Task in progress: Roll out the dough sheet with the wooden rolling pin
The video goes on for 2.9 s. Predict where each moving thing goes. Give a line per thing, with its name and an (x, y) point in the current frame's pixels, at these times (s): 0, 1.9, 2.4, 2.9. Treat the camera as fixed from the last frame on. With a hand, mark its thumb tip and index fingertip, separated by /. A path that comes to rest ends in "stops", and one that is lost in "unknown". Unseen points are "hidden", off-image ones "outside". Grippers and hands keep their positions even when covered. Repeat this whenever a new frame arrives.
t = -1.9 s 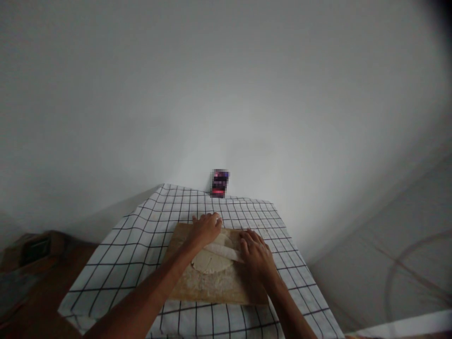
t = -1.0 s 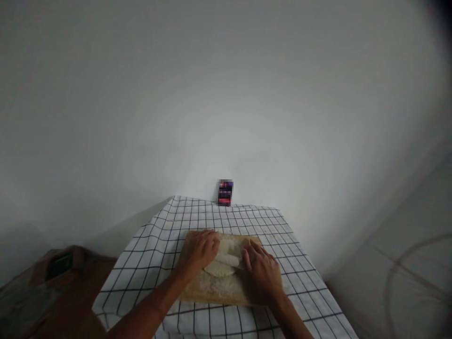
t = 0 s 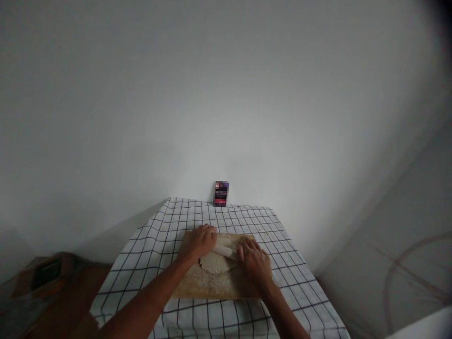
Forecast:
wooden rolling pin: (224, 250) (221, 261) (226, 261) (253, 247)
left hand: (212, 234)/(217, 235) (210, 254)/(213, 248) unknown
right hand: (240, 247)/(238, 250) (237, 261)/(232, 257) (239, 271)/(245, 267) (257, 261)/(255, 264)

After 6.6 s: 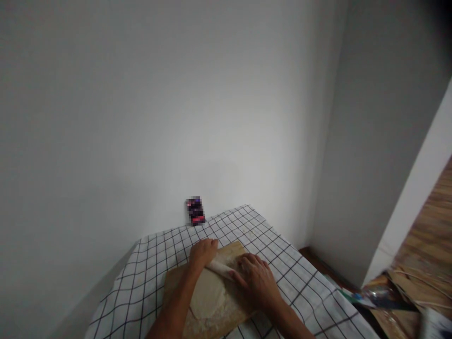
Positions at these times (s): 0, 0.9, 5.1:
left hand: (214, 246)/(215, 247) (222, 238)/(220, 247) (200, 262)/(205, 260)
right hand: (234, 271)/(236, 267) (239, 276)/(235, 273) (229, 255)/(225, 251)

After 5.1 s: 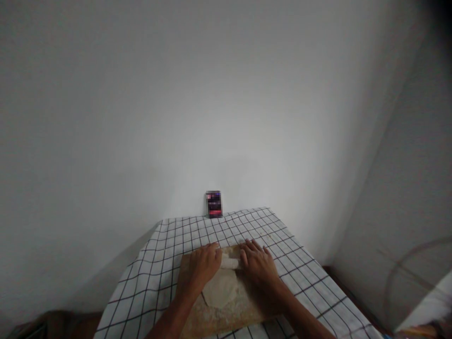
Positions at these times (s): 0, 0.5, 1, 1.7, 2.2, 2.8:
wooden rolling pin: (229, 263) (229, 264) (230, 266) (228, 253) (227, 259) (223, 281)

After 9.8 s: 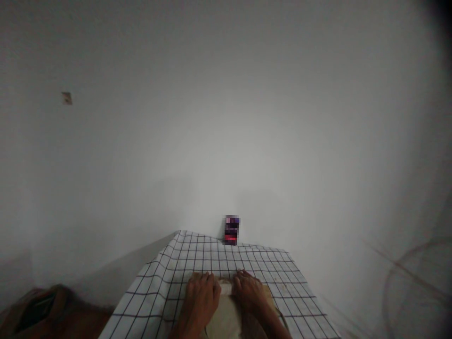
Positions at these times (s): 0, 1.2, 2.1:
wooden rolling pin: (225, 289) (227, 287) (232, 313)
left hand: (211, 289)/(218, 282) (221, 287)/(220, 281) (234, 323)/(231, 302)
right hand: (238, 284)/(232, 285) (237, 279)/(235, 282) (220, 259)/(230, 232)

